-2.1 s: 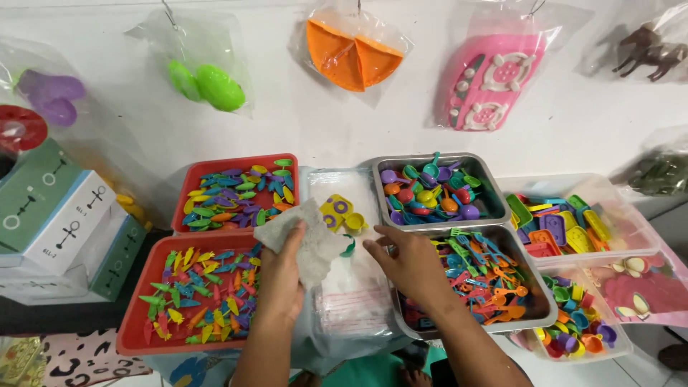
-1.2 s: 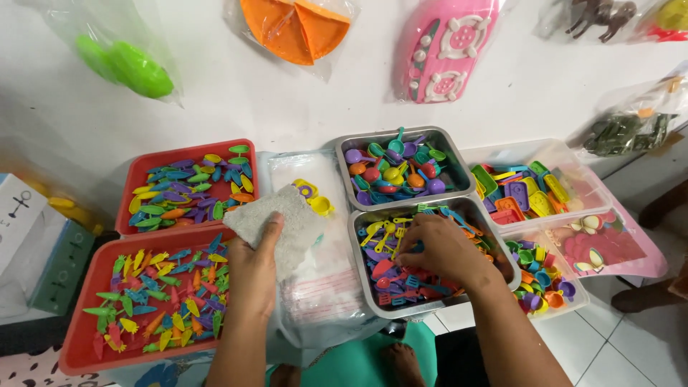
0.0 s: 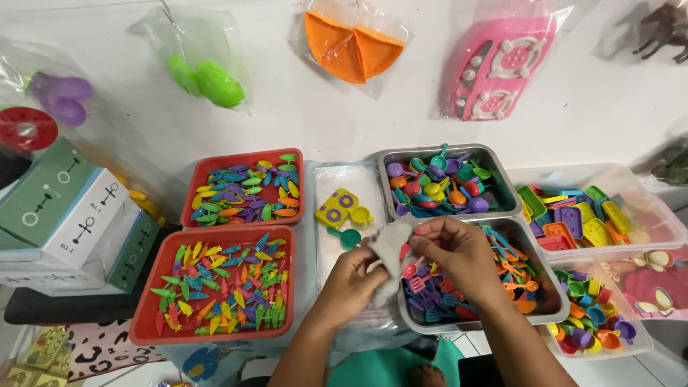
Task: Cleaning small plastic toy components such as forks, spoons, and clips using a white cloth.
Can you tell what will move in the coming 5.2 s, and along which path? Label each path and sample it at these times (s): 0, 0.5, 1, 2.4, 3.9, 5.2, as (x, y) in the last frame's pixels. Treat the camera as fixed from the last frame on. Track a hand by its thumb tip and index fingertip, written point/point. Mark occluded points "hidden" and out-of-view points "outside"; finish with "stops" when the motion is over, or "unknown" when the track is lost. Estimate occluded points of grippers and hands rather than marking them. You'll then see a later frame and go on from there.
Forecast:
white cloth: (391, 253) (394, 264) (396, 278) (379, 251) (369, 239) (377, 249)
bunch of red toy utensils: (410, 259) (408, 245) hidden (389, 249) (384, 227) (393, 237)
left hand: (389, 275)/(399, 257) (392, 274)/(398, 257) (398, 274)/(394, 263) (379, 260)/(381, 266) (369, 237)/(375, 239) (392, 248)/(379, 265)
right hand: (418, 245)/(416, 235) (414, 245)/(414, 232) (404, 256)/(388, 236) (396, 247)/(401, 242) (405, 249)/(408, 222) (405, 240)/(401, 235)

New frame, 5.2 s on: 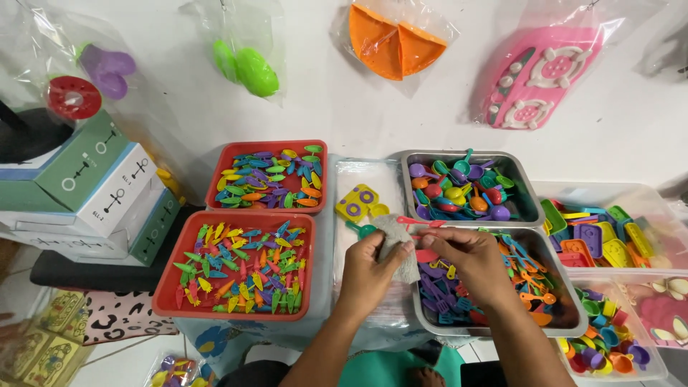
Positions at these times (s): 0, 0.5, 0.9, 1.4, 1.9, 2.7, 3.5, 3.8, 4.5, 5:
white cloth: (398, 245) (401, 254) (399, 258) (375, 216) (344, 226) (397, 247) (402, 276) (408, 284) (437, 226) (444, 224)
bunch of red toy utensils: (421, 233) (414, 227) (421, 230) (421, 221) (351, 230) stops
left hand: (414, 245)/(398, 261) (413, 245)/(398, 248) (407, 246)/(395, 263) (365, 217)/(371, 227) (340, 216)/(338, 216) (381, 237)/(365, 265) (383, 286)/(374, 268) (383, 278)/(377, 265) (304, 175)/(292, 170) (295, 181)/(294, 169)
right hand: (425, 239)/(421, 233) (420, 244)/(415, 238) (424, 243)/(419, 238) (436, 226)/(434, 220) (382, 237)/(394, 208) (399, 251)/(422, 250) (431, 266)/(438, 253) (423, 269)/(430, 271) (451, 214)/(450, 215) (458, 213)/(457, 211)

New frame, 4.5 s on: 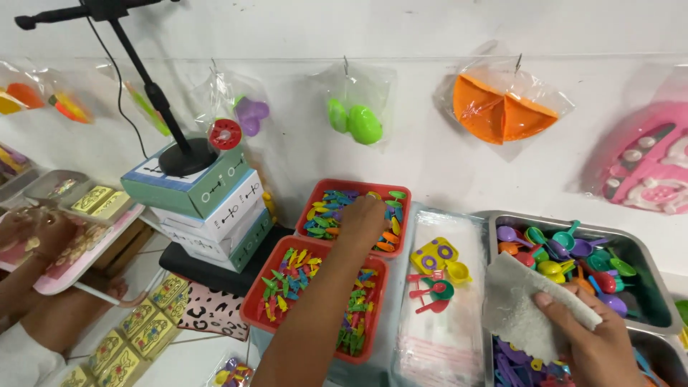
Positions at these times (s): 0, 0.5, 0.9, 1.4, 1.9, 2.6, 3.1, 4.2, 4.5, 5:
white cloth: (525, 306) (534, 307) (532, 306) (527, 289) (488, 313) (480, 329) (484, 341) (489, 331) (504, 310) (475, 292)
small blue toy pieces: hidden hidden hidden (446, 255) (467, 309) (470, 335) (473, 340) (476, 308) (481, 308) (463, 298)
left hand: (388, 223)/(377, 215) (378, 226)/(379, 215) (369, 212)/(365, 207) (440, 268)/(450, 244) (479, 318)/(480, 302) (475, 325)/(461, 305) (480, 333)/(467, 304) (474, 326)/(475, 304) (472, 316)/(470, 299) (476, 317)/(467, 295)
right hand: (544, 297)/(542, 298) (553, 298)/(551, 295) (545, 302)/(539, 297) (529, 297)/(530, 294) (489, 337)/(487, 312) (487, 331)/(484, 325) (490, 336)/(482, 332) (502, 316)/(500, 301) (525, 304)/(527, 289) (488, 311)/(480, 289)

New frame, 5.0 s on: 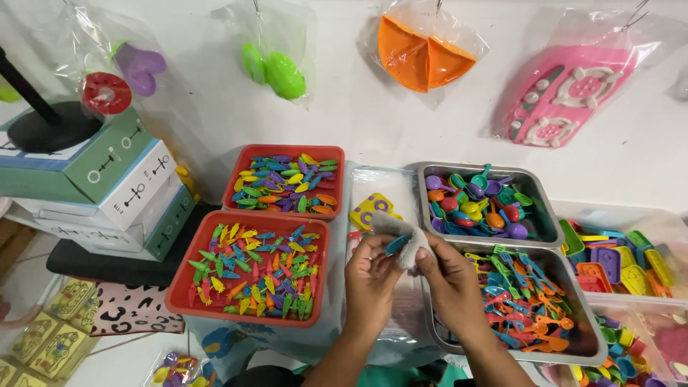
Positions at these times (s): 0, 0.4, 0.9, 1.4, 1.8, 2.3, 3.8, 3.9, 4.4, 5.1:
white cloth: (405, 239) (411, 238) (412, 240) (416, 267) (417, 258) (436, 249) stops
small blue toy pieces: (396, 246) (391, 244) (407, 247) (406, 260) (402, 252) (402, 240) (382, 261) stops
left hand: (408, 261)/(399, 242) (402, 259)/(382, 235) (412, 266)/(404, 243) (404, 266)/(403, 240) (409, 261)/(400, 239) (400, 254)/(394, 241) (258, 299)/(277, 276) (259, 304)/(277, 276) (229, 271)/(240, 250) (257, 272)/(258, 249)
right hand: (418, 254)/(410, 235) (428, 250)/(411, 239) (429, 248)/(420, 236) (423, 256)/(412, 243) (422, 251)/(416, 240) (446, 235)/(439, 228) (449, 236)/(444, 234) stops

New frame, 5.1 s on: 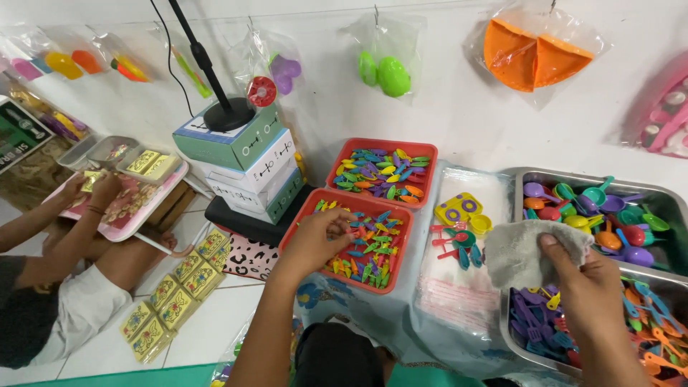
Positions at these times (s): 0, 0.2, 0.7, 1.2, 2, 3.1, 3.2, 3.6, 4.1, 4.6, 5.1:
white cloth: (529, 253) (522, 248) (500, 260) (500, 269) (496, 265) (497, 262) (501, 261) (487, 235) (516, 252) (500, 255) (492, 261)
small red toy piece: (353, 233) (412, 238) (483, 246) hidden hidden hidden hidden (491, 235) (528, 254) (502, 256) hidden
left hand: (352, 241)/(354, 223) (401, 248)/(409, 224) (494, 261)/(494, 226) (478, 263)/(485, 237) (482, 263)/(488, 240) (485, 267)/(483, 256) (482, 265)/(482, 257) (480, 249)/(478, 240) (473, 249)/(475, 241) (468, 239)/(468, 228) (483, 249)/(488, 235)
right hand: (549, 241)/(543, 241) (546, 247)/(534, 245) (503, 271)/(503, 246) (503, 267)/(506, 260) (506, 261)/(493, 259) (508, 264)/(505, 248) (520, 258)/(511, 248) (502, 260)/(494, 241) (546, 238)/(525, 250) (516, 247)/(504, 253) (511, 249)/(498, 251)

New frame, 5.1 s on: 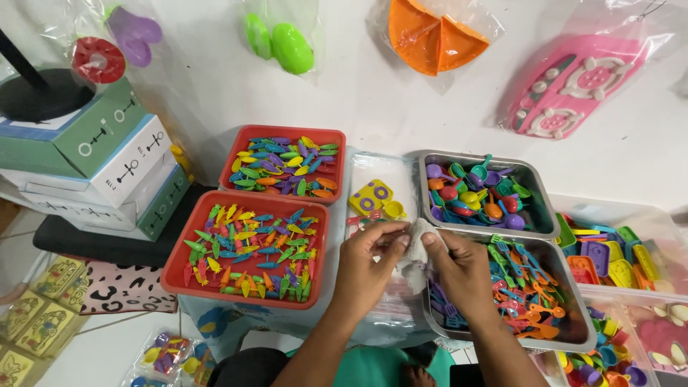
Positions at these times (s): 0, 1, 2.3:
white cloth: (417, 256) (463, 227) (402, 159)
left hand: (406, 243)/(409, 227) (378, 245)/(386, 231) (354, 271)/(351, 274)
right hand: (427, 237)/(416, 240) (460, 223)/(471, 208) (382, 268)/(368, 260)

